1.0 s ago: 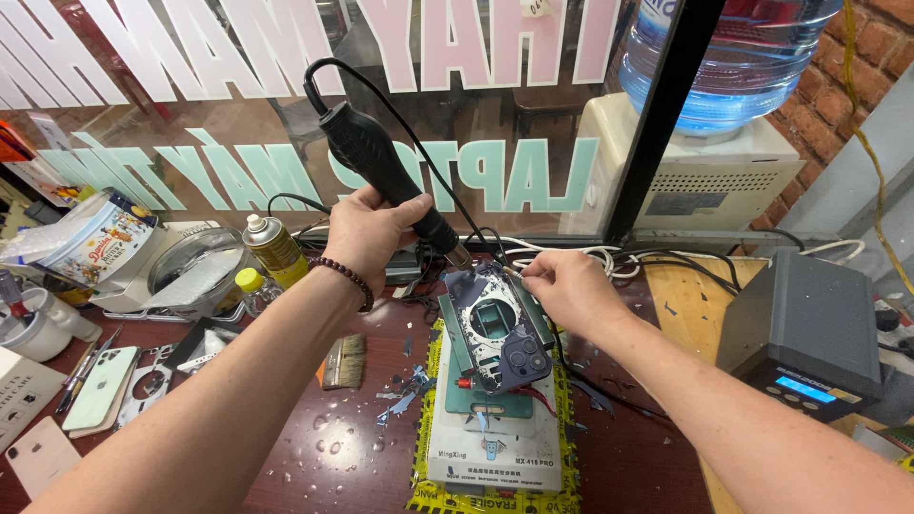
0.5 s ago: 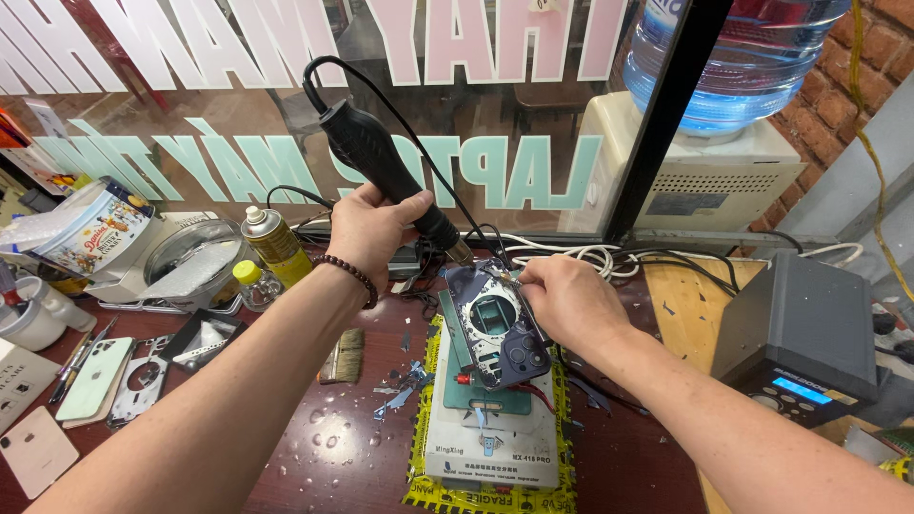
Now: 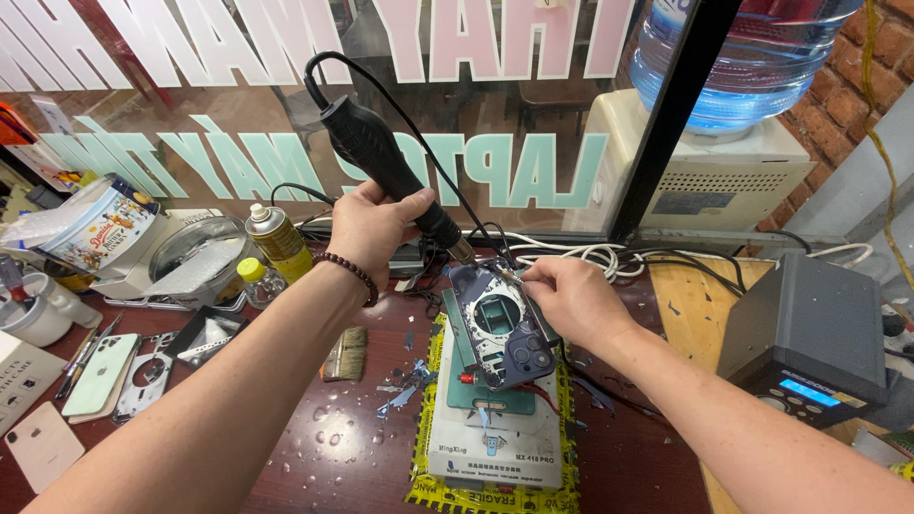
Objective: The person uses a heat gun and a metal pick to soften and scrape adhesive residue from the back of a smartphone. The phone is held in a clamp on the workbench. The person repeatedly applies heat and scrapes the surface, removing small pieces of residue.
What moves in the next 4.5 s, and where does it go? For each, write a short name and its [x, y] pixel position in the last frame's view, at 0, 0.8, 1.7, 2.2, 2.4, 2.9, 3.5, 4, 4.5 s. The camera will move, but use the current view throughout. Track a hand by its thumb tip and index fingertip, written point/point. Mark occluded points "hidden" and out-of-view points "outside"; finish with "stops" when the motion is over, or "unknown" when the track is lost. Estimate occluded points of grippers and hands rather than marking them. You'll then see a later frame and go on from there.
black heat gun: [388, 170] [393, 174] [386, 175] [371, 189] [368, 187] [369, 192] stops
thin metal pick: [513, 277] [512, 273] [509, 258] [517, 294] [517, 295] [506, 291] [518, 302] [516, 299] [507, 297]
left hand: [429, 195]/[424, 188] [430, 194]/[424, 187] [425, 193]/[419, 187] [407, 207]/[403, 203] [405, 206]/[402, 202] [404, 210]/[400, 206] [404, 210]/[400, 205] [401, 209]/[398, 205] [405, 213]/[404, 210]
right hand: [527, 285]/[525, 283] [525, 279]/[527, 278] [520, 264]/[526, 263] [536, 303]/[540, 299] [535, 304]/[537, 301] [522, 301]/[525, 296] [535, 310]/[539, 307] [533, 310]/[535, 306] [521, 305]/[523, 302]

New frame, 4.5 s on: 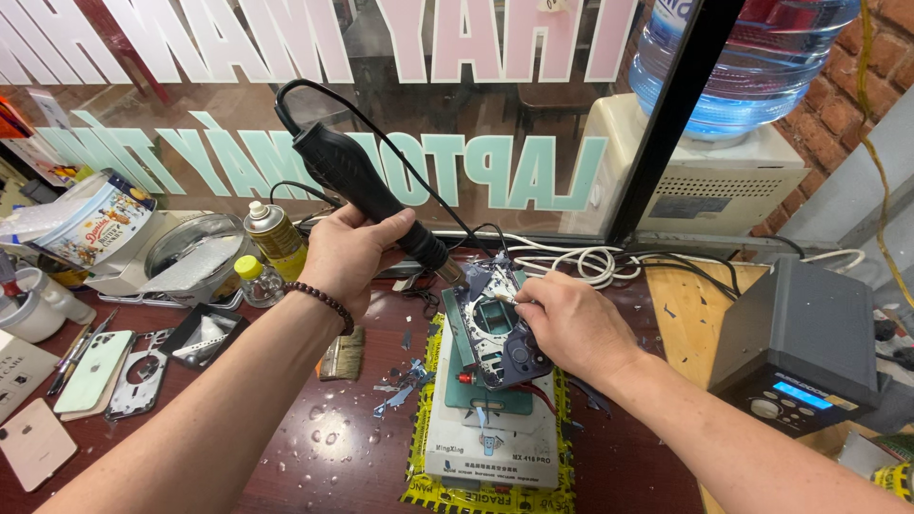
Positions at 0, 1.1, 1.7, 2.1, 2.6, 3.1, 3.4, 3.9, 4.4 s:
thin metal pick: [506, 298] [505, 299] [501, 295] [501, 291] [494, 302] [492, 297] [498, 291] [498, 287] [487, 282]
right hand: [520, 307]/[522, 303] [523, 307]/[525, 300] [518, 297]/[517, 294] [516, 297]/[518, 293] [511, 310]/[513, 305] [508, 309]/[512, 304] [512, 291]/[514, 288] [516, 292]/[520, 291] [503, 286]/[508, 282]

